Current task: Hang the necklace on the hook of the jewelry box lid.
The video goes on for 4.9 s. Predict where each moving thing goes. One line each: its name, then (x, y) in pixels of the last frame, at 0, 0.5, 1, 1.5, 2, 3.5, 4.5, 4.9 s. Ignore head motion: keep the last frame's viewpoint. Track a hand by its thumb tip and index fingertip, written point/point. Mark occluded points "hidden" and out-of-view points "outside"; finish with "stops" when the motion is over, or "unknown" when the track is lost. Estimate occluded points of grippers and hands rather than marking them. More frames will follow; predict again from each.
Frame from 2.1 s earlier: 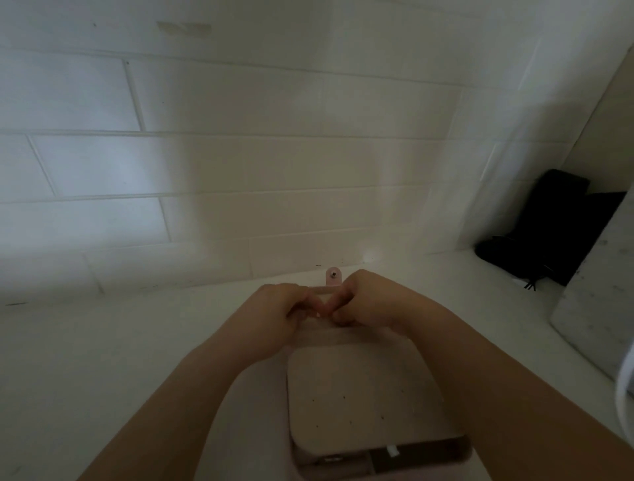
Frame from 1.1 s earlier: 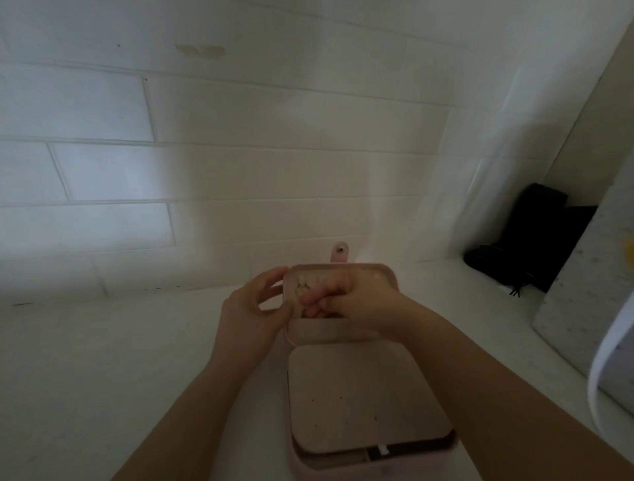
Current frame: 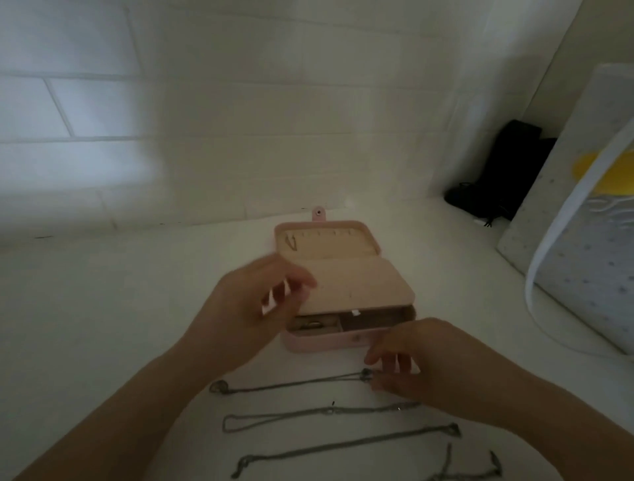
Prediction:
thin silver pendant necklace: (295, 383) (310, 392) (339, 377) (354, 393) (433, 399) (308, 232) (315, 221) (322, 216)
left hand: (307, 290)/(317, 286) (297, 353)/(314, 350) (326, 377)/(329, 389) (337, 335)/(333, 361) (370, 280)/(367, 303) (295, 228)/(293, 227) (279, 233)/(283, 238) (283, 217)/(280, 187)
right hand: (359, 374)/(347, 352) (368, 362)/(373, 358) (373, 339)/(369, 343) (379, 371)/(376, 370) (357, 291)/(339, 312) (309, 231)/(324, 231) (311, 227)/(314, 234) (317, 211)/(320, 223)

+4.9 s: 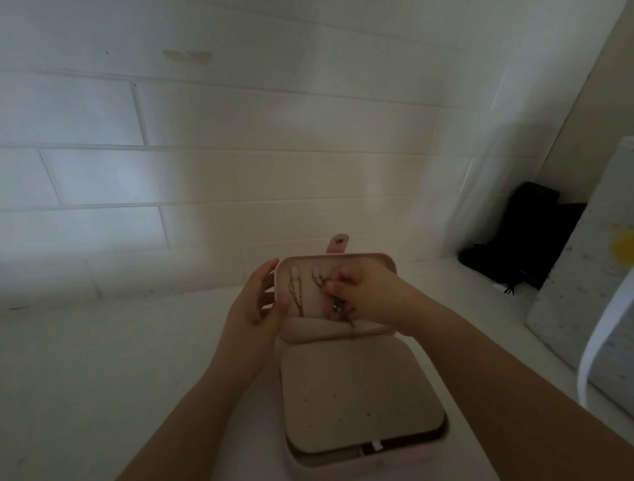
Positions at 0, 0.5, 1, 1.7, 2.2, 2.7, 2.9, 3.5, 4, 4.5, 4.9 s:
pink jewelry box: (357, 369) (359, 382) (359, 383) (359, 387) (357, 387) (351, 379) (341, 378) stops
thin silver pendant necklace: (331, 298) (322, 312) (317, 307) (318, 302) (318, 306) (307, 314) stops
left hand: (286, 292)/(284, 259) (297, 319)/(290, 257) (310, 322)/(293, 255) (306, 310)/(294, 256) (304, 311)/(296, 257) (290, 310)/(278, 254) (285, 310)/(270, 270) (280, 293)/(273, 268) outside outside outside
right hand: (324, 285)/(328, 299) (313, 311)/(310, 311) (331, 303)/(316, 290) (323, 346)/(306, 329) (311, 338)/(306, 310) (340, 333)/(328, 309) (327, 350)/(319, 318) (323, 346)/(317, 320) outside outside outside

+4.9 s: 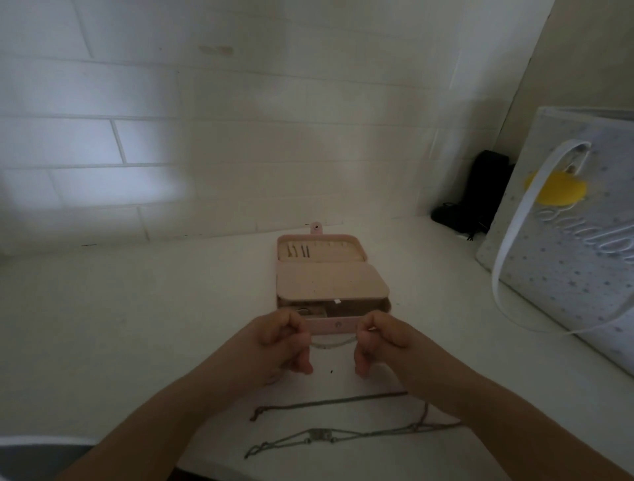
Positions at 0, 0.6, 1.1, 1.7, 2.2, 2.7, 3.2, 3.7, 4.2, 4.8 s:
pink jewelry box: (330, 283) (330, 283) (330, 283) (330, 283) (330, 283) (330, 283) (330, 274) (330, 260) (331, 264) (332, 266)
silver link chain necklace: (333, 344) (343, 240) (326, 223) (321, 241) (324, 248) (320, 253) (319, 242) (324, 229) stops
left hand: (310, 334)/(308, 343) (330, 232)/(347, 233) (321, 217)/(317, 224) (317, 228)/(306, 236) (320, 237)/(330, 244) (280, 229)/(280, 228) (282, 215)/(284, 215) (282, 205)/(284, 193) (281, 207)/(282, 194) (284, 211)/(287, 196)
right hand: (357, 333)/(358, 347) (355, 244)/(349, 262) (327, 217)/(333, 228) (318, 237)/(328, 238) (322, 243)/(330, 255) (319, 249)/(331, 250) (322, 234)/(331, 239) (330, 212)/(330, 212) (327, 231)/(329, 234) (324, 242)/(319, 241)

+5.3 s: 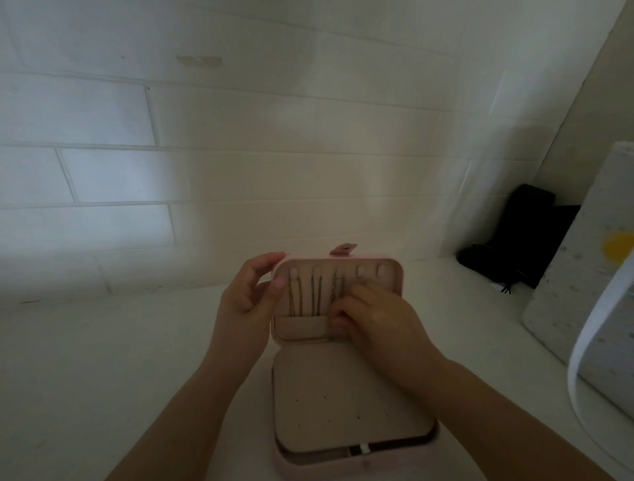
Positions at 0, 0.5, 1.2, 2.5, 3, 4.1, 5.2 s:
silver link chain necklace: (336, 296) (338, 298) (335, 296) (324, 304) stops
dark silver rope chain necklace: hidden hidden hidden outside outside (380, 319) (343, 306)
left hand: (283, 275)/(287, 255) (282, 276)/(287, 255) (291, 278)/(287, 255) outside outside (363, 314)/(366, 328) (335, 296)/(330, 297)
right hand: (332, 318)/(337, 322) (340, 309)/(340, 313) (324, 311)/(333, 318) outside outside (388, 297)/(377, 304) (348, 302)/(354, 299)

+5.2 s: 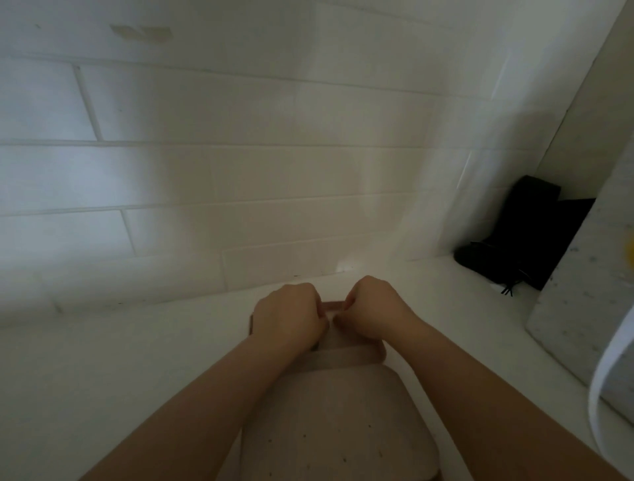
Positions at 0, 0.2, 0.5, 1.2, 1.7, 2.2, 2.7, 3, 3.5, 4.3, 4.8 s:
pink jewelry box: (334, 402) (334, 402) (334, 402) (328, 405) (321, 403) (322, 406) (324, 407) (322, 406) (321, 407) (323, 423) (323, 423)
dark silver rope chain necklace: (331, 319) (335, 324) (342, 342) (334, 334) (326, 332) (331, 312) (332, 310) (325, 334) stops
left hand: (321, 308)/(317, 310) (332, 319)/(330, 319) (343, 352)/(353, 357) (255, 291)/(265, 275) (241, 283)/(250, 274) (240, 285)/(248, 273) (238, 287)/(248, 274) (237, 288)/(248, 274) (240, 285)/(249, 272) (260, 305)/(267, 286) outside
right hand: (337, 314)/(344, 309) (337, 320)/(353, 327) (337, 331)/(350, 347) (337, 322)/(339, 328) (325, 331)/(316, 316) (329, 324)/(316, 320) (335, 352)/(316, 332) (336, 334)/(321, 318) (327, 339)/(316, 332) (379, 381)/(366, 361) outside

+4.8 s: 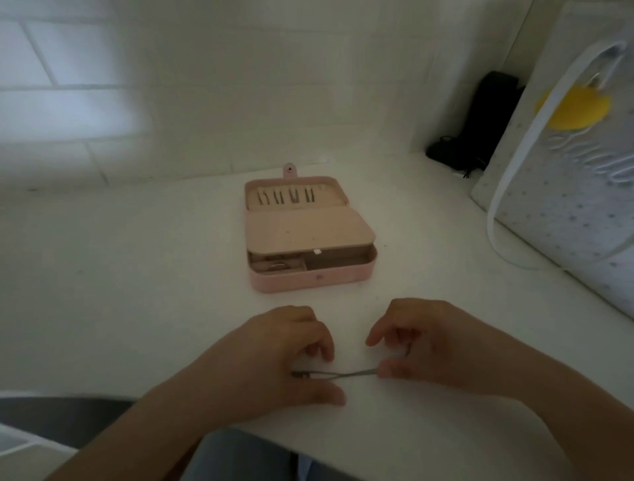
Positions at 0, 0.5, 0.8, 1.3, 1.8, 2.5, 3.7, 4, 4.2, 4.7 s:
silver necklace with rectangular charm: (339, 375) (349, 376) (370, 312) (343, 148) (327, 157) (321, 170) (328, 146) (323, 138) (324, 142) (321, 173)
left hand: (350, 396)/(342, 352) (352, 381)/(360, 348) (368, 338)/(371, 356) (322, 143)/(336, 161) (309, 159)/(320, 166) (309, 123)/(328, 117) (333, 142)/(341, 135) (311, 155)/(318, 156) (321, 149)/(327, 145) (314, 170)/(313, 176)
right hand: (371, 373)/(367, 350) (386, 359)/(388, 370) (388, 290)/(391, 309) (361, 151)/(347, 168) (338, 143)/(333, 155) (343, 169)/(344, 182) (319, 127)/(325, 149) (331, 111)/(341, 130) (325, 113)/(330, 131) (324, 163)/(329, 175)

